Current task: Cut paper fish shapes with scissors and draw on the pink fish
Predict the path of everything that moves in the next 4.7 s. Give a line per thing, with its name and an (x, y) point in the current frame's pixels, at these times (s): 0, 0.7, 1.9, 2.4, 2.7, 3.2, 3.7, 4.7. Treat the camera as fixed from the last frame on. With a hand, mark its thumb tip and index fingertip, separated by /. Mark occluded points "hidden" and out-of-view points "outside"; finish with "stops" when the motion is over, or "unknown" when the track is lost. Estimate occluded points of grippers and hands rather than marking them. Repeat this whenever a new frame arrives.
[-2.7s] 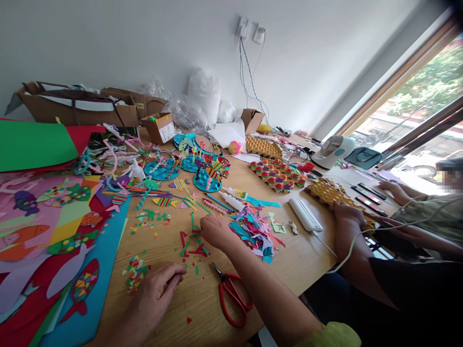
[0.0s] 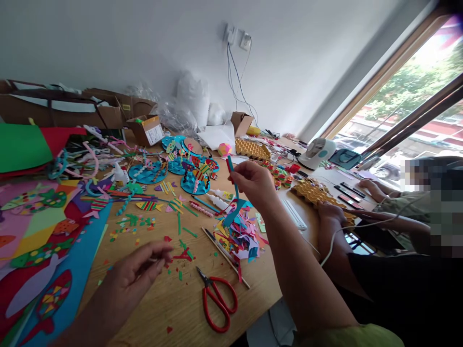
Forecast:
wide blue paper strip: (232, 212) (214, 212) (201, 213) (201, 213) (199, 216) (195, 225) (210, 255) (193, 227)
thin blue and red paper strips: (232, 173) (202, 186) (164, 196) (159, 195) (159, 196) (159, 209) (172, 221) (173, 240)
left hand: (168, 259)/(174, 248) (206, 185)/(200, 189) (152, 185)/(145, 184) (146, 183)/(137, 180) (142, 180)/(136, 180) (143, 185)/(138, 184) (165, 219)/(163, 227) unknown
right hand: (231, 174)/(232, 177) (204, 195)/(203, 193) (207, 214)/(204, 221) (206, 207)/(207, 222) (204, 210)/(203, 223) (195, 223)/(202, 232) (198, 217)/(197, 224) (195, 221)/(197, 233)

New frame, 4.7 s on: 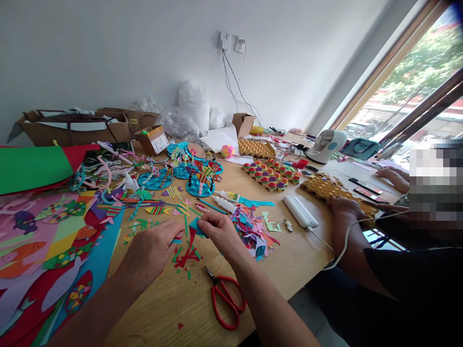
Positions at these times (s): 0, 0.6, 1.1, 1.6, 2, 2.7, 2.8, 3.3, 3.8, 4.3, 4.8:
wide blue paper strip: (196, 227) (194, 228) (193, 231) (196, 226) (220, 237) (229, 260) (230, 261) (228, 260) (223, 260) stops
thin blue and red paper strips: (179, 240) (177, 238) (179, 235) (174, 231) (118, 207) (116, 195) (119, 193) (141, 200) stops
right hand: (197, 221)/(200, 232) (195, 225)/(198, 235) (195, 227)/(199, 239) (206, 219)/(207, 230) (220, 233)/(223, 245) (228, 255)/(231, 269) (229, 256)/(232, 270) (227, 255)/(230, 270) (221, 255)/(225, 269) (226, 259)/(226, 271) (224, 258)/(224, 271)

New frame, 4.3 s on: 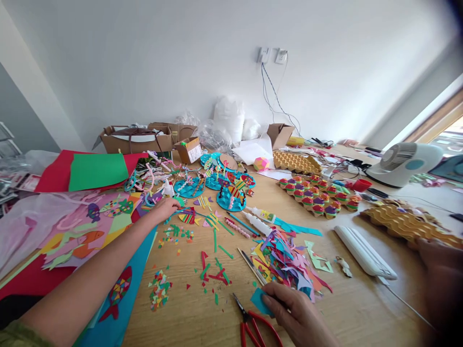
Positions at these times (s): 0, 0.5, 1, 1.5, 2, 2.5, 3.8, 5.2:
wide blue paper strip: (260, 300) (258, 298) (256, 300) (257, 303) (263, 302) (266, 308) (269, 314) (177, 297)
green paper fish: hidden (180, 189) (171, 170) (183, 185) hidden hidden hidden hidden
left hand: (181, 202)/(183, 199) (180, 200)/(182, 196) (169, 188)/(178, 176) (189, 196)/(188, 192) (210, 218)/(211, 213) (218, 230)/(218, 224) (239, 232)/(242, 227) (174, 275)/(175, 280)
right hand: (261, 294)/(260, 309) (258, 292)/(258, 309) (257, 295)/(255, 307) (259, 296)/(256, 309) (265, 295)/(263, 310) (270, 303)/(266, 317) (274, 309)/(269, 319) (224, 235)/(227, 232)

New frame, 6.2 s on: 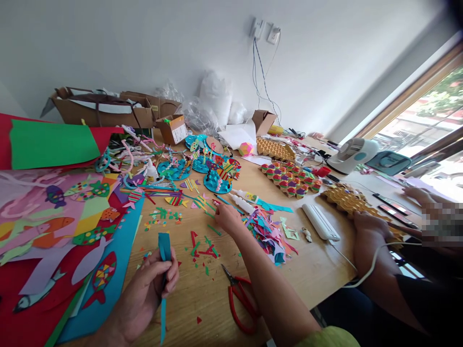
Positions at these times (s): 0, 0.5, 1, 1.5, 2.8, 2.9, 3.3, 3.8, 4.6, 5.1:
bunch of short green paper strips: (214, 228) (214, 228) (193, 244) (190, 247) (191, 247) (192, 247) (192, 245) (209, 234) (211, 243) (215, 236)
right hand: (214, 216)/(216, 212) (212, 217)/(214, 213) (201, 245)/(197, 243) (200, 241)/(194, 241) (201, 244)/(200, 244) (201, 244)/(199, 244) (202, 244)/(200, 244) (219, 238)/(216, 241) (220, 249)/(218, 251) (228, 243)/(223, 245)

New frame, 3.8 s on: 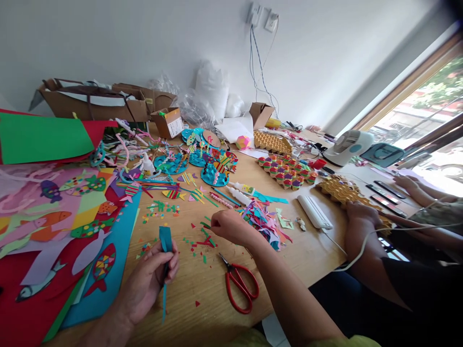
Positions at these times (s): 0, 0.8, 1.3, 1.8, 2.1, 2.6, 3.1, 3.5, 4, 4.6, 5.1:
wide blue paper strip: (166, 260) (166, 261) (166, 261) (167, 261) (167, 262) (166, 268) (193, 254) (196, 252) (191, 261) (173, 274) (169, 272)
bunch of short green paper strips: (206, 225) (208, 233) (212, 227) (209, 233) (212, 228) (212, 227) (212, 228) (217, 224) (206, 219) stops
left hand: (176, 253)/(178, 252) (178, 252)/(179, 253) (178, 253)/(179, 253) (177, 253)/(178, 253) (178, 253)/(179, 252) (179, 252)/(181, 253) (210, 238)/(208, 237) (215, 236)/(208, 240) (208, 240)/(202, 248) (193, 252)/(191, 259) (185, 251)/(185, 255)
right hand: (216, 228)/(213, 231) (217, 239)/(215, 241) (225, 233)/(220, 235) (220, 239)/(218, 241) (223, 236)/(219, 237) (224, 235)/(220, 237) (218, 240)/(220, 240) (226, 234)/(225, 234) (217, 223)/(213, 223) (213, 220)/(214, 221) (212, 220)/(215, 220)

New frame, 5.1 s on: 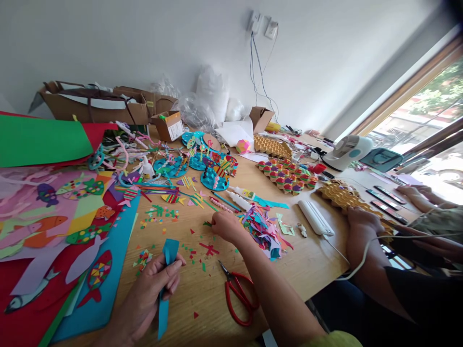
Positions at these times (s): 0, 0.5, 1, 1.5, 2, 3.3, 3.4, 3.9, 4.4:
wide blue paper strip: (166, 282) (166, 284) (168, 280) (169, 270) (170, 269) (142, 279) (140, 278) (146, 278) (148, 278)
bunch of short green paper strips: (208, 225) (207, 218) (157, 200) (151, 196) (146, 192) hidden hidden hidden hidden
left hand: (184, 260)/(183, 263) (182, 261)/(183, 265) (177, 263)/(183, 268) (174, 264)/(183, 269) (175, 265)/(185, 270) (146, 250)/(152, 249) (142, 249)/(146, 247) (147, 252)/(151, 248) (150, 253)/(154, 249)
right hand: (211, 225)/(214, 226) (214, 220)/(210, 222) (163, 205)/(164, 205) unknown

